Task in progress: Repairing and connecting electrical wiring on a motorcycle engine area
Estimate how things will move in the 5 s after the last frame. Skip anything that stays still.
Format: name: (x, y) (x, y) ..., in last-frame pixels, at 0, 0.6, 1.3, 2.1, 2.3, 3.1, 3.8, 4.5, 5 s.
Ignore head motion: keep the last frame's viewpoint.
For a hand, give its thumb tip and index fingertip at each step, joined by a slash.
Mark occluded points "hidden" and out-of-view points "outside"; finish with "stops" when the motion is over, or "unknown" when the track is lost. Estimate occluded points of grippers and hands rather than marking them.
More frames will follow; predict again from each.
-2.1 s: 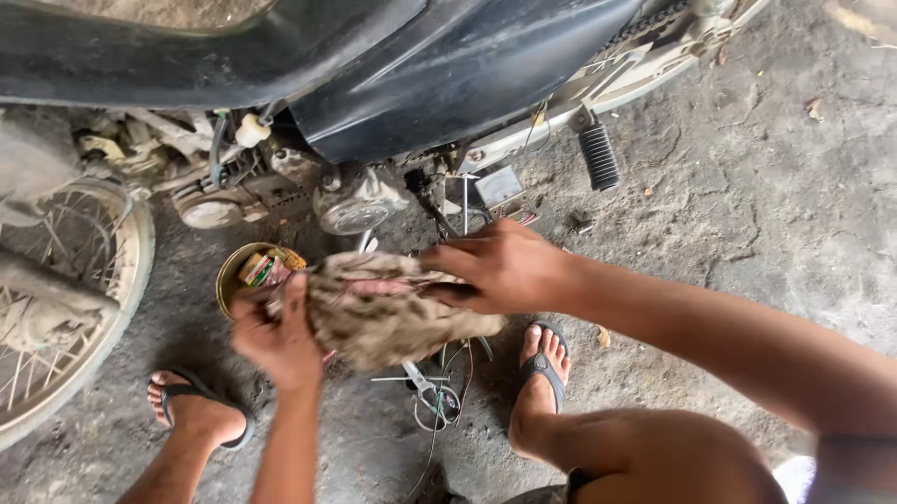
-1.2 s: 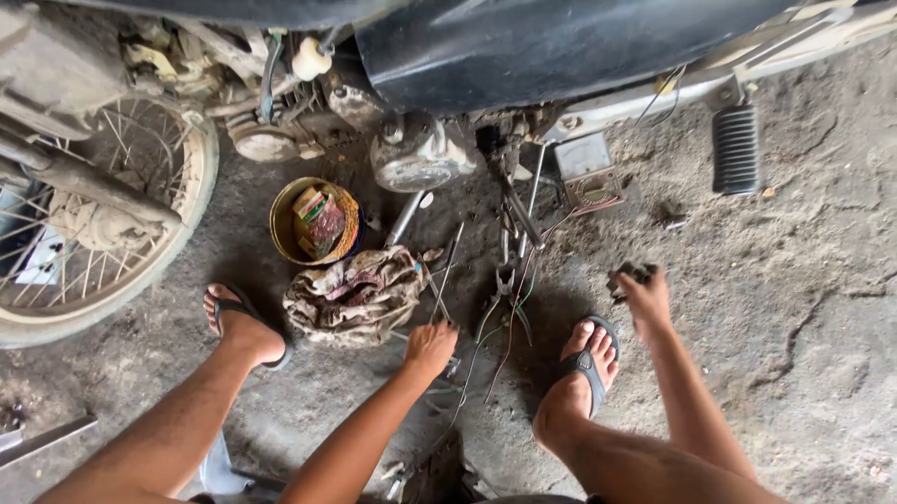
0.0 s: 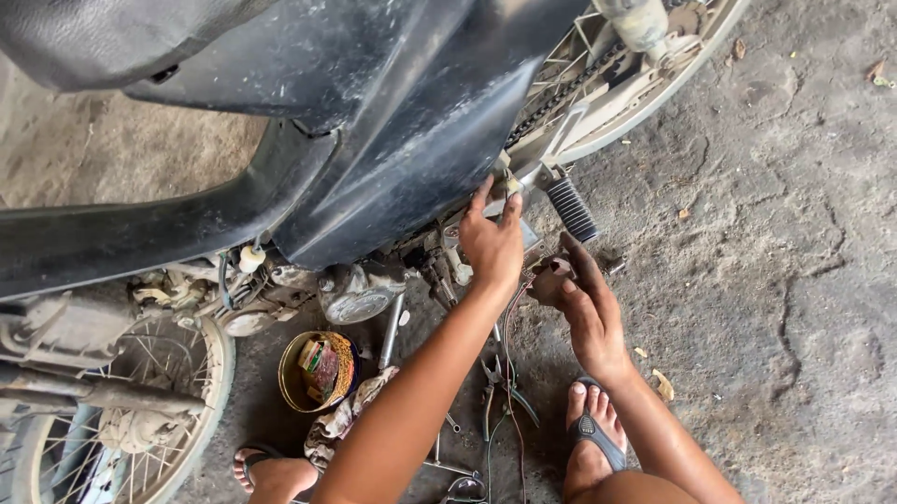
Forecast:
small gray electrical module with bracket: (552, 280) (558, 212) (556, 206) (556, 183) (560, 187) (553, 211) (549, 208) stops
roll of black electrical tape: (475, 321) (512, 229) (506, 226) (502, 227) (503, 227) (509, 225) stops
yellowish wire connector with leads: (510, 183) (521, 188) (520, 183) (525, 174) (531, 173) (524, 192) (521, 192) (529, 186) (530, 187)
left hand: (519, 197)/(492, 178) (519, 185)/(513, 187) (522, 188)/(515, 182) (515, 195)/(513, 180) (522, 191)/(520, 180) (515, 183)/(519, 180) (516, 177)/(509, 192) (524, 170)/(512, 189) (529, 177)/(514, 190)
right hand: (566, 280)/(565, 229) (551, 219)/(572, 180) (549, 219)/(569, 184) (543, 176)/(543, 168) (537, 170)/(537, 167) (535, 204)/(544, 187) (531, 226)/(547, 189) (545, 208)/(544, 190) (535, 219)/(541, 190)

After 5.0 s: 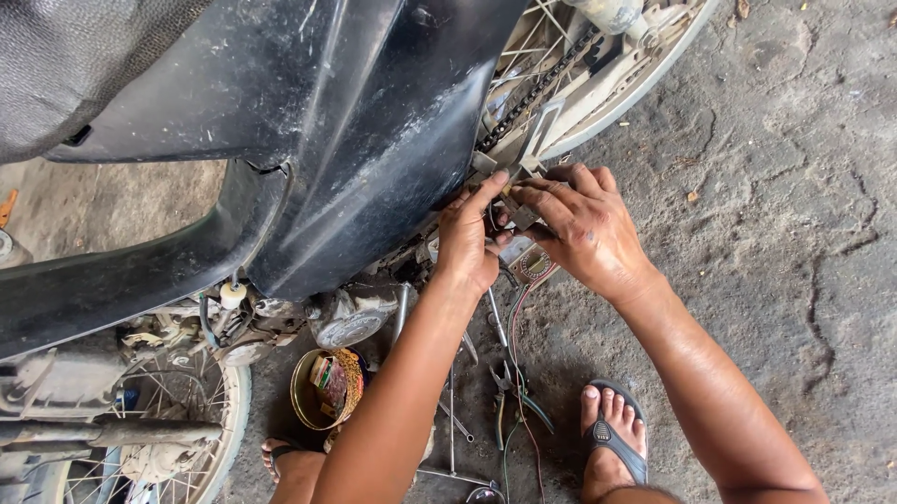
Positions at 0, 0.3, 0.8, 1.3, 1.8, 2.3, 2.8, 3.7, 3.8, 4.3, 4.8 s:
roll of black electrical tape: (493, 223) (496, 220) (491, 224) (477, 251) (464, 310) (496, 315) (506, 306) (581, 218) (566, 188) (518, 183) (516, 177)
yellowish wire connector with leads: (509, 188) (509, 188) (504, 186) (496, 187) (491, 189) (491, 189) (491, 189) (489, 192) (488, 190) (485, 200) (484, 192)
left hand: (506, 177)/(494, 191) (507, 177)/(494, 190) (503, 174)/(498, 191) (447, 205)/(471, 204) (454, 293)/(458, 250) (491, 316)/(494, 297) (488, 318)/(482, 300) (491, 212)/(484, 194) (487, 207)/(483, 197) (472, 209)/(477, 210) (493, 209)/(489, 198)
right hand: (514, 224)/(516, 193) (514, 225)/(516, 193) (506, 213)/(512, 188) (513, 225)/(510, 170) (479, 325)/(485, 299) (516, 296)/(504, 308) (495, 328)/(511, 324) (574, 242)/(580, 240) (563, 214)/(574, 212) (522, 183)/(522, 180) (522, 188)/(517, 184)

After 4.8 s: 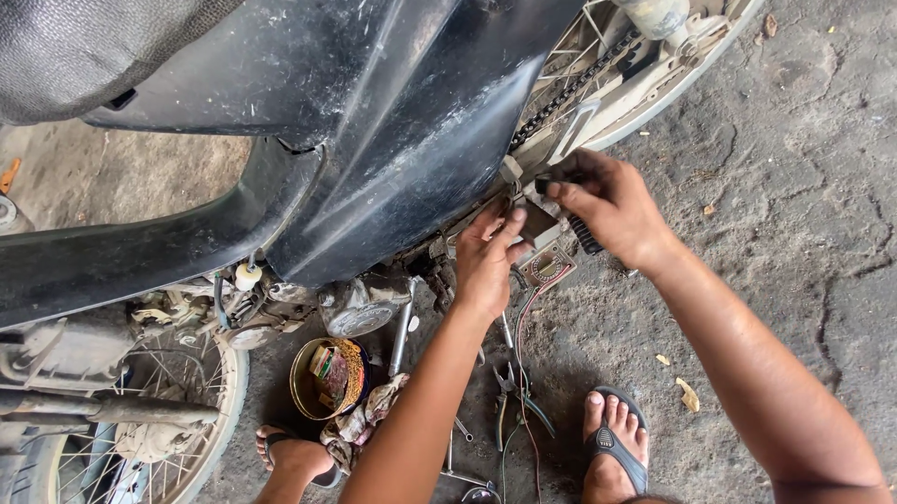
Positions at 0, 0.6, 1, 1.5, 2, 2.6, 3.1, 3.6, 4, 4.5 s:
small gray electrical module with bracket: (538, 225) (533, 229) (542, 229) (544, 224) (548, 223) (559, 222) (561, 214) (546, 224) (572, 197) (556, 217)
roll of black electrical tape: (552, 183) (548, 205) (559, 194) (554, 190) (551, 189) (534, 205) (526, 207) (515, 216) (520, 214) (526, 198)
left hand: (523, 215)/(517, 203) (514, 208)/(501, 201) (516, 195)/(487, 203) (520, 209)/(495, 203) (525, 214)/(503, 203) (525, 211)/(501, 196) (514, 218)/(488, 202) (518, 213)/(503, 198) (524, 217)/(499, 196) (515, 212)/(494, 199)
right hand: (558, 195)/(552, 190) (540, 206)/(547, 199) (564, 191)/(561, 190) (547, 191)/(542, 189) (533, 192)/(530, 186) (557, 186)/(543, 181) (541, 179)/(545, 180) (529, 242)/(535, 199) (543, 218)/(546, 192) (533, 236)/(543, 188)

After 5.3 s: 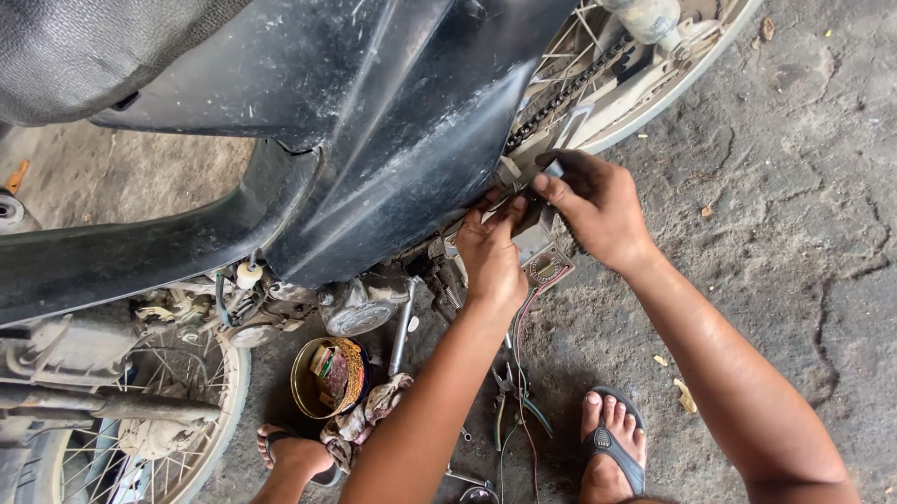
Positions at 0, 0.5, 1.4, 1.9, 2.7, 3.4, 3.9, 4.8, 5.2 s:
small gray electrical module with bracket: (533, 224) (537, 228) (535, 228) (547, 214) (559, 210) (523, 228) (530, 234) (548, 210) (554, 207)
roll of black electrical tape: (549, 172) (539, 182) (513, 205) (507, 213) (524, 184) (538, 186) (505, 206) (514, 190) (525, 180)
left hand: (518, 199)/(499, 192) (519, 194)/(493, 191) (533, 209)/(501, 183) (526, 208)/(493, 190) (506, 203)/(502, 208) (528, 198)/(519, 202) (518, 220)/(501, 197) (494, 208)/(495, 190) (508, 206)/(509, 197)
right hand: (532, 183)/(540, 168) (522, 196)/(540, 166) (524, 217)/(512, 181) (532, 225)/(527, 144) (531, 227)/(540, 176) (538, 199)/(527, 157) (525, 222)/(510, 202) (533, 234)/(548, 191) (554, 209)/(547, 165)

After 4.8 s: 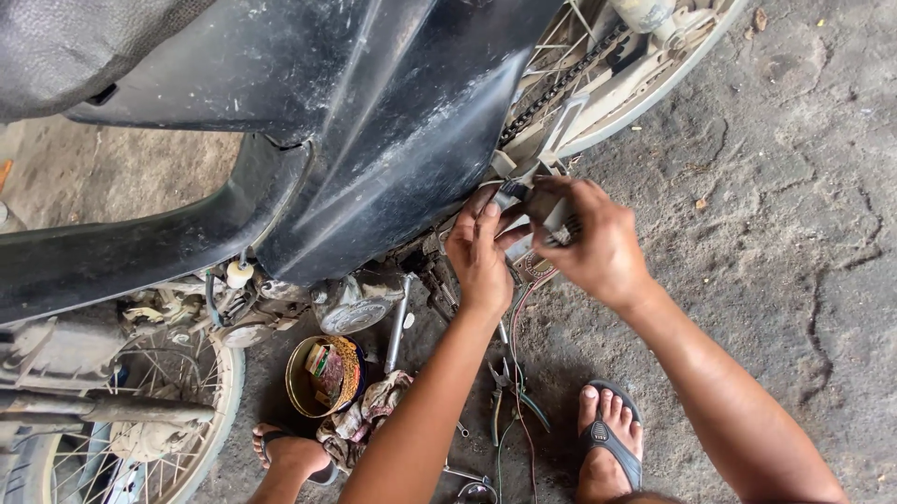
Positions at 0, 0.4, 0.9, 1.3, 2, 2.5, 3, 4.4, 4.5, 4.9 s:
small gray electrical module with bracket: (548, 210) (554, 207) (531, 227) (526, 231) (535, 223) (521, 232) (512, 229) (513, 207) stops
roll of black electrical tape: (513, 190) (525, 180) (535, 178) (522, 189) (506, 223) (550, 198) (553, 204) (537, 209) (530, 212) (532, 231)
left hand: (493, 208)/(493, 190) (507, 207)/(507, 197) (516, 197)/(516, 191) (502, 206)/(502, 198) (518, 223)/(499, 197) (483, 206)/(489, 211) (499, 201)/(504, 204) (524, 193)/(528, 185) (520, 197)/(528, 189) (526, 191)/(531, 181)
right hand: (533, 234)/(547, 191) (555, 210)/(547, 165) (538, 211)/(560, 144) (536, 196)/(546, 188) (520, 242)/(526, 207) (546, 200)/(543, 195) (543, 212)/(530, 181) (516, 206)/(544, 199) (508, 207)/(538, 205) (509, 217)/(531, 216)

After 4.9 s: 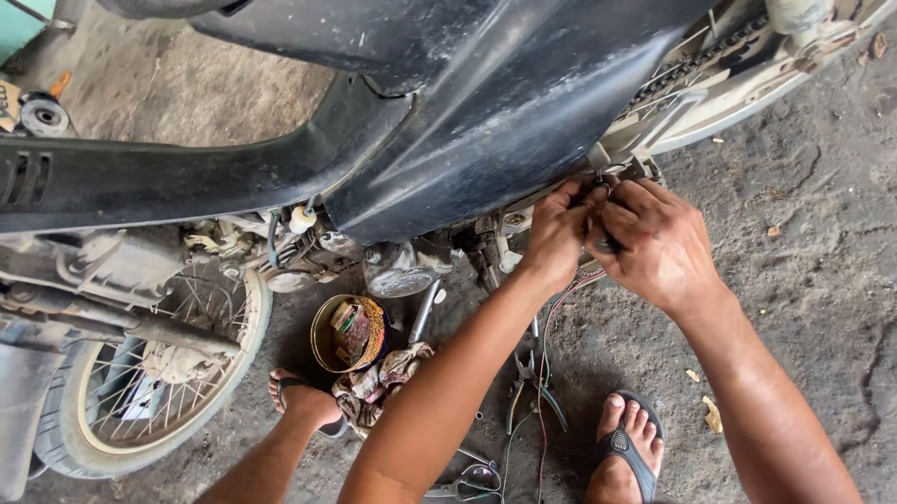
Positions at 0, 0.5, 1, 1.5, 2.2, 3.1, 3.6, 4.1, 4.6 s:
small gray electrical module with bracket: (595, 216) (600, 220) (604, 225) (581, 228) (540, 234) stops
roll of black electrical tape: (607, 241) (626, 314) (650, 198) (654, 203) (678, 134) (821, 131) (830, 129) (828, 117) (794, 140)
left hand: (603, 197)/(611, 188) (641, 203)/(615, 201) (602, 192)/(609, 187) (614, 212)/(605, 188) (248, 288)/(260, 302) (288, 251)/(294, 232) (311, 258)/(302, 246) (304, 244)/(316, 237) (298, 242)/(308, 236)
right hand: (587, 221)/(609, 225) (594, 293)/(606, 305) (636, 177)/(654, 185) (644, 193)/(662, 195) (654, 123)/(679, 132) (796, 121)/(798, 130) (807, 121)/(804, 129) (801, 104)/(802, 117) (767, 131)/(790, 137)

